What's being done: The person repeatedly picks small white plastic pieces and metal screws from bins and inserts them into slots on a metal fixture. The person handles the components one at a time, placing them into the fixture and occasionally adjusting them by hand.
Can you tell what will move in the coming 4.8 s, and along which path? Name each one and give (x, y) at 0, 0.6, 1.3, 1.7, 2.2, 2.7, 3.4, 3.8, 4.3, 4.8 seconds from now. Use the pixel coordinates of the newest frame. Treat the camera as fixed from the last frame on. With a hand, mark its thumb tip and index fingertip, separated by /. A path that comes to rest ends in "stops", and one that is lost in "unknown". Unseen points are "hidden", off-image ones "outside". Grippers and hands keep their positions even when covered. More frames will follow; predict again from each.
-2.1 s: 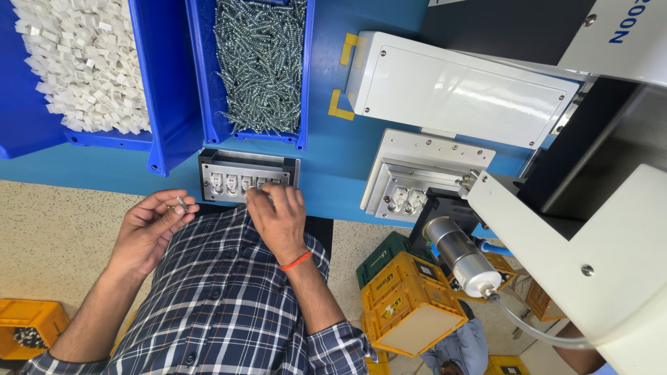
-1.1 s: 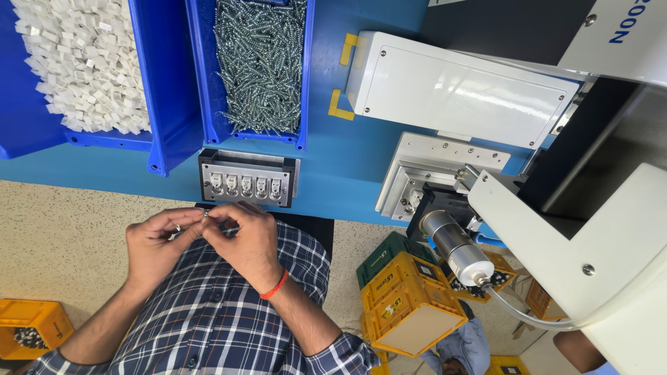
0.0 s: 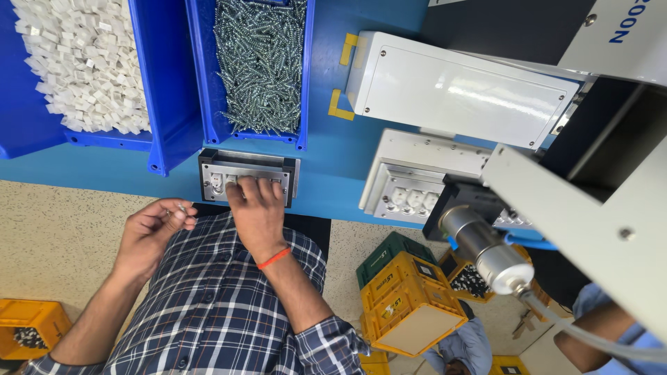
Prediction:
bunch of metal screws: (179, 209) (187, 209) (133, 216) (117, 218) hidden hidden hidden hidden hidden hidden
handful of small white plastic pieces: hidden hidden hidden hidden hidden (90, 56) (71, 126) (67, 163) (163, 249) (103, 176)
left hand: (180, 215)/(189, 207) (185, 208)/(193, 203) (107, 215)/(132, 202) (80, 216)/(119, 195) (111, 70)/(78, 34) (84, 41)/(95, 45) (56, 107)/(78, 117) (39, 138)/(73, 161) (150, 231)/(185, 217) (92, 166)/(103, 157)
right hand: (235, 194)/(232, 184) (205, 223)/(203, 214) (213, 195)/(211, 188) (217, 190)/(214, 184) (224, 236)/(229, 222) (249, 242)/(252, 233) (223, 254)/(230, 233) (180, 264)/(189, 240) (181, 251)/(177, 228) (228, 231)/(220, 221)

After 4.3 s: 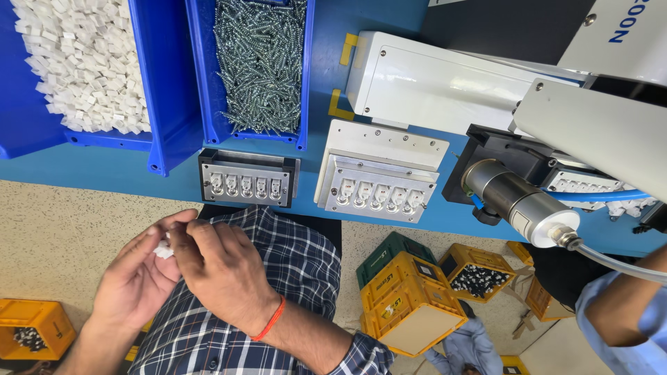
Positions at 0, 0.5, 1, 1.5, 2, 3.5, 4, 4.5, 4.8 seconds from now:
handful of small white plastic pieces: (164, 248) (104, 175) (66, 138) (165, 220) (193, 221) (200, 214) (195, 213) (202, 218) (198, 215)
left hand: (150, 230)/(186, 216) (92, 164)/(104, 155) (35, 111)/(61, 119) (163, 209)/(173, 204) (188, 205)/(210, 201) (198, 204)/(214, 197) (191, 206)/(208, 192) (202, 213)/(221, 192) (202, 218)/(226, 192)
right hand: (182, 250)/(178, 227) (229, 230)/(221, 220) (276, 195)/(274, 184) (274, 190)/(274, 183) (274, 191)/(275, 184) (260, 193)/(259, 186) (259, 185)/(260, 180) (211, 218)/(203, 203) (216, 220)/(214, 207)

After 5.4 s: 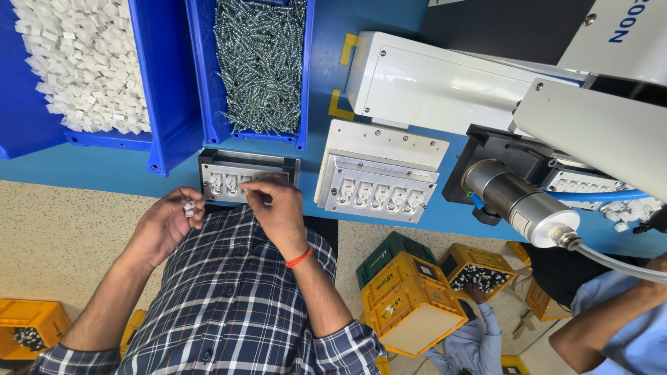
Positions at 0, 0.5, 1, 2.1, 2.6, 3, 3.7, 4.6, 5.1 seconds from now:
white switch housing: (216, 182) (216, 182) (216, 182) (216, 182) (216, 182) hidden hidden hidden (182, 197)
left hand: (186, 201)/(198, 199) (178, 192)/(195, 201) (181, 192)/(203, 191) (162, 188)/(177, 201) (176, 199)/(183, 191) (181, 208)/(185, 192) (84, 157)/(34, 116) (207, 199)/(200, 178) (198, 218)/(197, 190)
right hand: (246, 193)/(241, 185) (246, 186)/(245, 182) (211, 217)/(202, 208) (229, 190)/(228, 182) (230, 185)/(229, 180) (193, 211)/(194, 191) (215, 186)/(210, 181) (215, 179)/(214, 179) (252, 214)/(255, 190)

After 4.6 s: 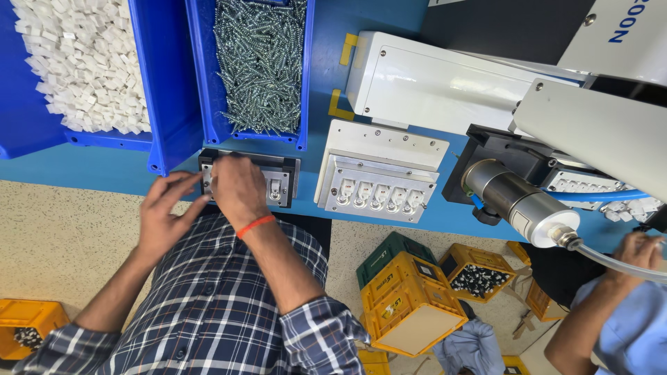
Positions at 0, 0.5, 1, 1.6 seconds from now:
white switch housing: hidden (182, 197) (196, 189) (177, 209)
white switch housing: hidden (263, 196) (220, 185) (196, 207)
white switch housing: (275, 189) (275, 189) (275, 189) (228, 205)
left hand: (207, 199)/(200, 178) (198, 218)/(197, 190) (222, 194)/(222, 179) (160, 188)/(189, 178)
right hand: (215, 179)/(214, 179) (251, 214)/(255, 190) (284, 199)/(284, 185) (235, 216)/(241, 209)

